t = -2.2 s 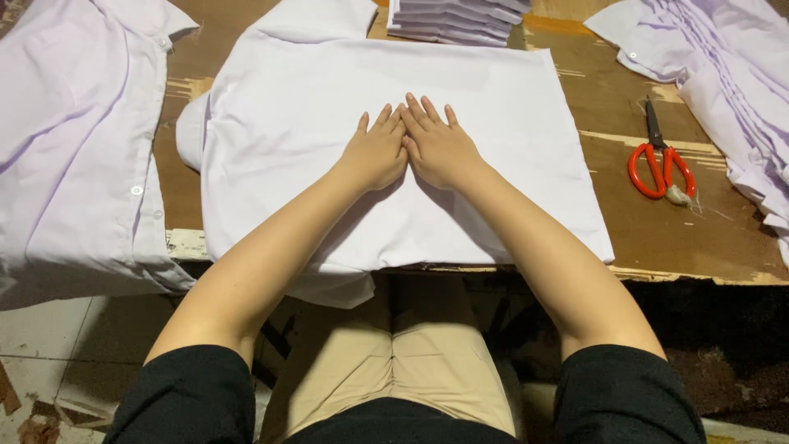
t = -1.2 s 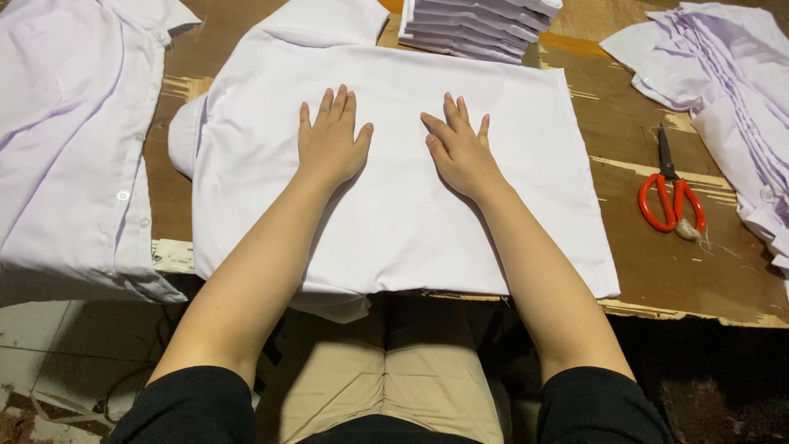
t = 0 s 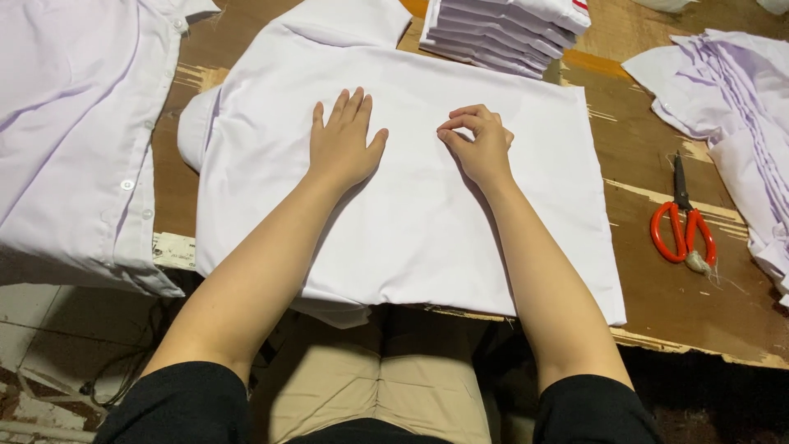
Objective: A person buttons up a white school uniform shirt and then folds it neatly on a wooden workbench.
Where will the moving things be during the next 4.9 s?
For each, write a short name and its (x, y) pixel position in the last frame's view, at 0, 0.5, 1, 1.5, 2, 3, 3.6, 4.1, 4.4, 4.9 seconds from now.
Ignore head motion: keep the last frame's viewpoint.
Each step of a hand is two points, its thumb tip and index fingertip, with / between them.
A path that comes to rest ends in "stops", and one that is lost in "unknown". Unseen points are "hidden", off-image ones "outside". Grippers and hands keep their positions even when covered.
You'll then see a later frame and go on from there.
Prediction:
left hand: (385, 129)/(368, 102) (385, 129)/(368, 101) (374, 122)/(364, 101) (236, 77)/(223, 71) (228, 74)/(236, 79) (245, 48)/(242, 64) (299, 82)/(299, 67) (248, 42)/(257, 45) outside/(179, 25) (359, 93)/(345, 72)
right hand: (442, 133)/(441, 131) (470, 122)/(466, 122) (650, 137)/(653, 159) (612, 130)/(602, 136) (597, 154)/(594, 154) (593, 137)/(597, 148) (592, 139)/(596, 150) stops

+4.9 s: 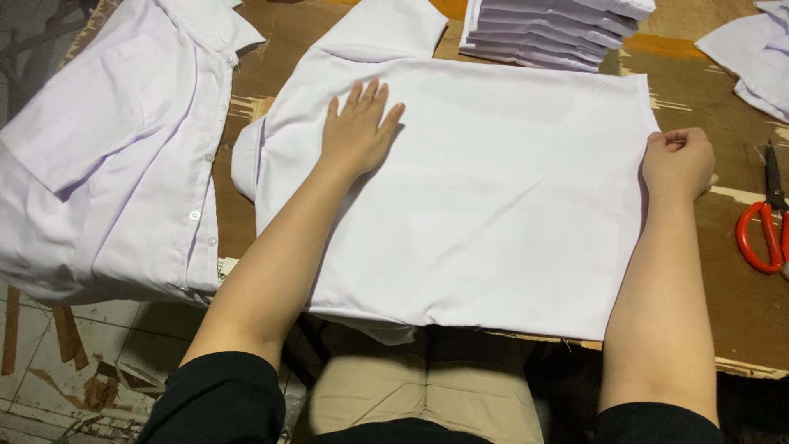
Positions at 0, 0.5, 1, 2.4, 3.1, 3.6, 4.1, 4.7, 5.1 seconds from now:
left hand: (399, 108)/(384, 86) (367, 93)/(340, 67) (414, 91)/(403, 66) (368, 86)/(353, 66) (404, 105)/(373, 72) (398, 101)/(369, 72) (393, 98)/(368, 71) stops
right hand: (661, 137)/(664, 141) (659, 137)/(663, 140) (658, 137)/(662, 140) (660, 138)/(664, 141) (598, 113)/(618, 95) (395, 120)/(403, 94) (532, 107)/(538, 88) (609, 106)/(622, 90) (572, 105)/(580, 86)

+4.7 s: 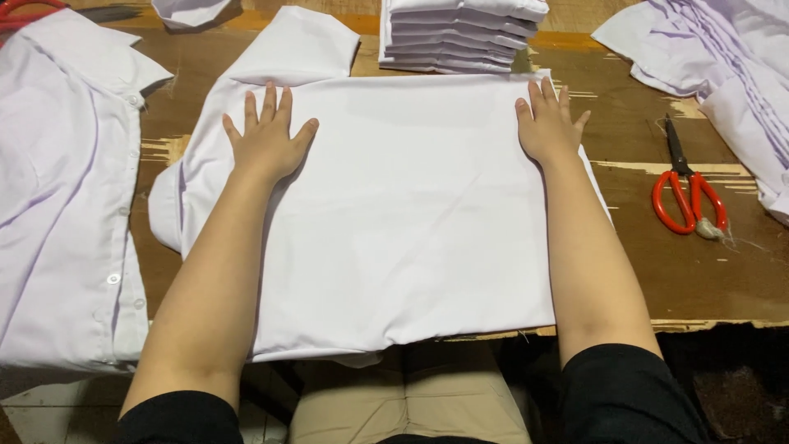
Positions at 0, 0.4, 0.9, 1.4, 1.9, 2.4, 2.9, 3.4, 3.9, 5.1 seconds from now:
right hand: (522, 99)/(532, 83) (490, 103)/(495, 84) (522, 91)/(523, 78) (522, 94)/(530, 78) (533, 83)/(540, 74) (544, 82)/(540, 78) (527, 80)/(548, 59) (448, 109)/(458, 83) (519, 86)/(530, 72) (429, 110)/(443, 90)

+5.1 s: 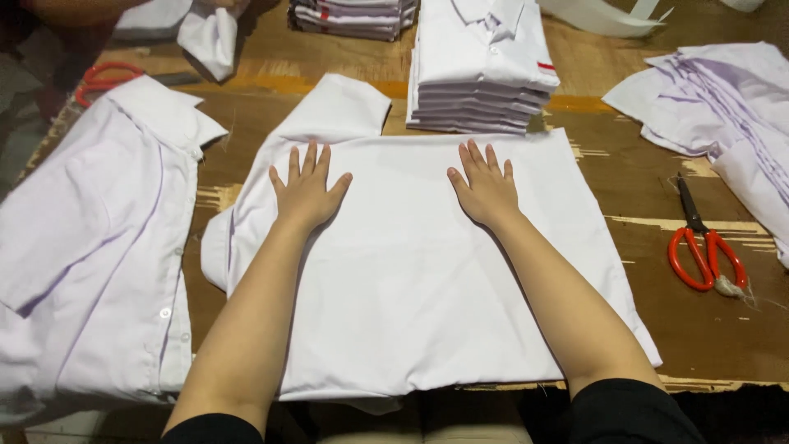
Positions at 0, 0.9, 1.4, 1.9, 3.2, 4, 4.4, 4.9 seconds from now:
left hand: (349, 170)/(325, 148) (350, 171)/(325, 149) (350, 171)/(325, 149) (346, 176)/(324, 158) (311, 356)/(298, 328) (382, 370)/(361, 321) (262, 406)/(222, 383) (278, 392)/(283, 373)
right hand: (449, 166)/(462, 148) (524, 242)/(535, 218) (392, 339)/(404, 284) (567, 322)/(595, 297) (575, 324)/(608, 295) (562, 319)/(581, 288) (640, 332)/(652, 314) (654, 353)/(657, 366)

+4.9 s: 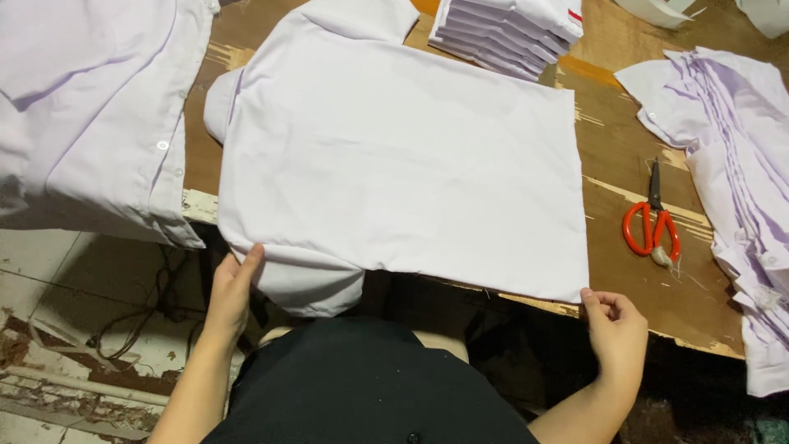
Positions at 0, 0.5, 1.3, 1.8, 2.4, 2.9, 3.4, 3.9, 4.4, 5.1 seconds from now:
white school uniform shirt: (397, 160) (402, 162) (401, 164) (394, 167) (388, 170) (392, 151) (396, 137) (396, 142) (406, 169) (408, 168)
left hand: (259, 249)/(264, 240) (262, 260)/(280, 262) (228, 239)/(249, 245) (219, 237)/(233, 252) (263, 328)/(213, 338) (243, 157)/(257, 183) (232, 84)/(260, 93) (244, 169)/(226, 166) (242, 167)/(230, 177) (264, 133)/(263, 144)
right hand: (587, 291)/(586, 303) (599, 289)/(600, 298) (590, 294)/(589, 294) (585, 299)/(587, 295) (581, 318)/(577, 310) (623, 256)/(619, 256) (584, 205)/(593, 196) (583, 243)/(597, 242) (591, 299)/(599, 291) (601, 264)/(610, 275)

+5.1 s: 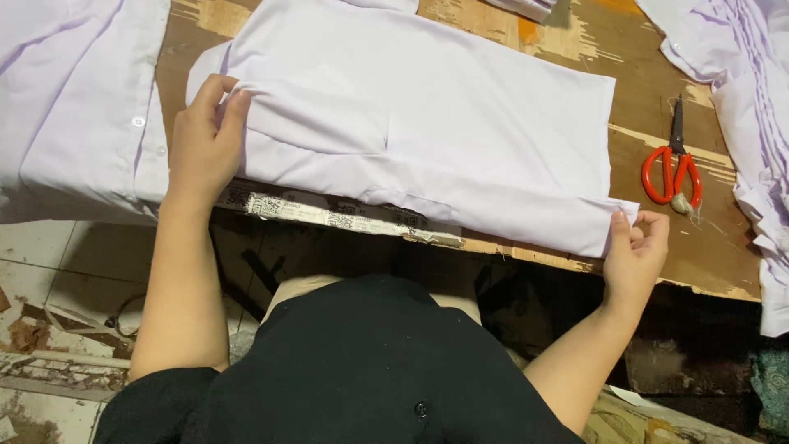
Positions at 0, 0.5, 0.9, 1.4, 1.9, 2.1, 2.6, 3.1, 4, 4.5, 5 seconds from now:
left hand: (244, 94)/(245, 107) (245, 87)/(246, 95) (217, 115)/(201, 99) (217, 131)/(208, 147) (213, 128)/(217, 136) (212, 138)/(213, 145) (213, 148)/(209, 153) (301, 167)/(302, 156) (330, 185)/(338, 151) (394, 209)/(401, 178) (386, 193)/(398, 171)
right hand: (620, 214)/(630, 225) (608, 196)/(611, 203) (606, 213)/(608, 211) (604, 226)/(607, 231) (606, 216)/(608, 223) (604, 217)/(605, 223) (603, 221)/(604, 226) (572, 200)/(581, 191) (540, 218)/(568, 196) (443, 218)/(445, 183) (432, 171)/(432, 152)

